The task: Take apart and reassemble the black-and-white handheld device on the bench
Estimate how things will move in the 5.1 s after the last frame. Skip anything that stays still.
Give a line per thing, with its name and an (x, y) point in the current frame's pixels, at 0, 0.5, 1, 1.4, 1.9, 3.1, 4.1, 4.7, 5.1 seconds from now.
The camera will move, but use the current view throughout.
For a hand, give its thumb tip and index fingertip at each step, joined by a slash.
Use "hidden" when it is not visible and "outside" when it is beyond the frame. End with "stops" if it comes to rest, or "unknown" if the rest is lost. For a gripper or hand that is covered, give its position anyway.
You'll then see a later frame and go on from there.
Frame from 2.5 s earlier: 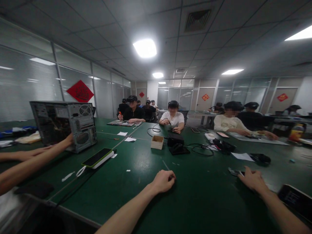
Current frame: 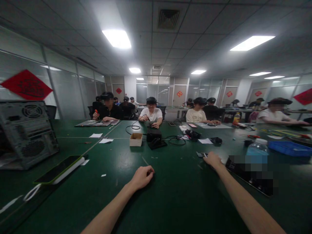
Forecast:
black-and-white handheld device: (207, 156) (207, 157) (207, 157) (206, 156) (204, 157) (207, 156) (162, 182) (163, 185) (161, 186)
right hand: (204, 157)/(210, 155) (205, 158)/(209, 157) (206, 158)/(209, 157) (205, 157)/(207, 155) (204, 156)/(206, 157) (210, 155)/(209, 159) (159, 177)/(158, 172) (163, 170)/(163, 172) (162, 172)/(163, 175)

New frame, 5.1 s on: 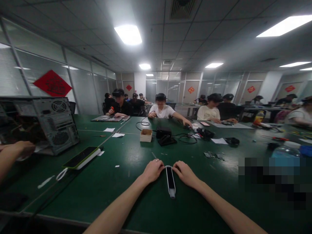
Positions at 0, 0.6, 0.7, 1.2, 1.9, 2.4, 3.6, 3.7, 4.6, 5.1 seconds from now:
bunch of flat grey device parts: (208, 155) (208, 155) (208, 155) (206, 154) hidden hidden (186, 173) (186, 173) hidden hidden
bunch of tiny metal parts: (220, 157) hidden hidden hidden hidden hidden (193, 171) (194, 172) hidden hidden
right hand: (172, 167)/(173, 170) (212, 149)/(222, 152) (212, 147)/(220, 152) (204, 148)/(208, 145) (197, 153)/(198, 148) (183, 170)/(182, 162) (191, 166)/(188, 165) (191, 165)/(189, 166) (179, 165)/(175, 165) (176, 167)/(172, 166)

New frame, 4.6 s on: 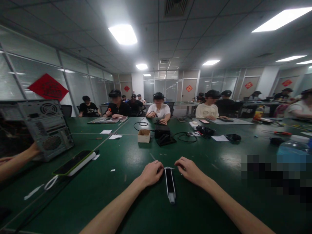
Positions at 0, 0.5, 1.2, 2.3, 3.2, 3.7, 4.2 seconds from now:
right hand: (179, 166)/(175, 166) (176, 169)/(172, 168) (175, 170)/(173, 170) (175, 170)/(173, 169) (174, 170)/(175, 172) stops

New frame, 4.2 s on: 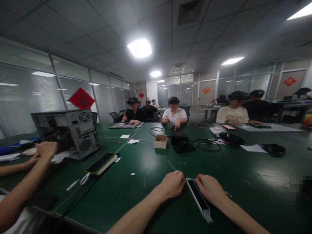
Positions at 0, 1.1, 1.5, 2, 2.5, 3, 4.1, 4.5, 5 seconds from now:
right hand: (196, 179)/(195, 184) (204, 180)/(200, 178) (213, 177)/(209, 177) (218, 178)/(211, 179) (219, 175)/(217, 178) (223, 176)/(223, 179) (208, 174)/(203, 173) (201, 180)/(195, 178) (199, 182)/(194, 179)

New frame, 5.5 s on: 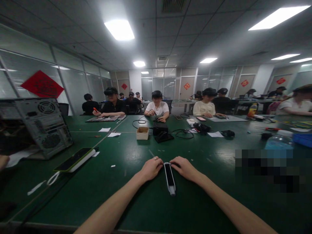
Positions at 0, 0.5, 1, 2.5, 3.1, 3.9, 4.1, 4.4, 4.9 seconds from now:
bunch of flat grey device parts: (183, 170) (183, 170) (183, 170) hidden (202, 165) stops
right hand: (172, 166)/(169, 165) (190, 162)/(187, 161) (183, 166)/(186, 163) (190, 163)/(190, 165) (181, 160)/(181, 162) (173, 166)/(174, 167) (173, 165)/(173, 166) (174, 166)/(171, 164) (172, 166)/(170, 164)

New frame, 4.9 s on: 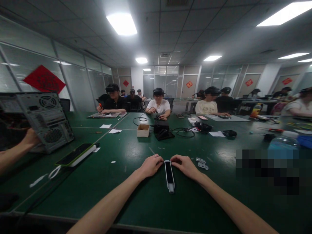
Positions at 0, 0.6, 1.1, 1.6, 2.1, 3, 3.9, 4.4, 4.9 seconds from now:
right hand: (172, 163)/(170, 161) (172, 163)/(170, 161) (177, 161)/(174, 156) (199, 167)/(196, 167) (196, 168)/(197, 169) (173, 163)/(172, 161) (196, 172)/(195, 172) (190, 168)/(189, 168) (175, 163)/(174, 163)

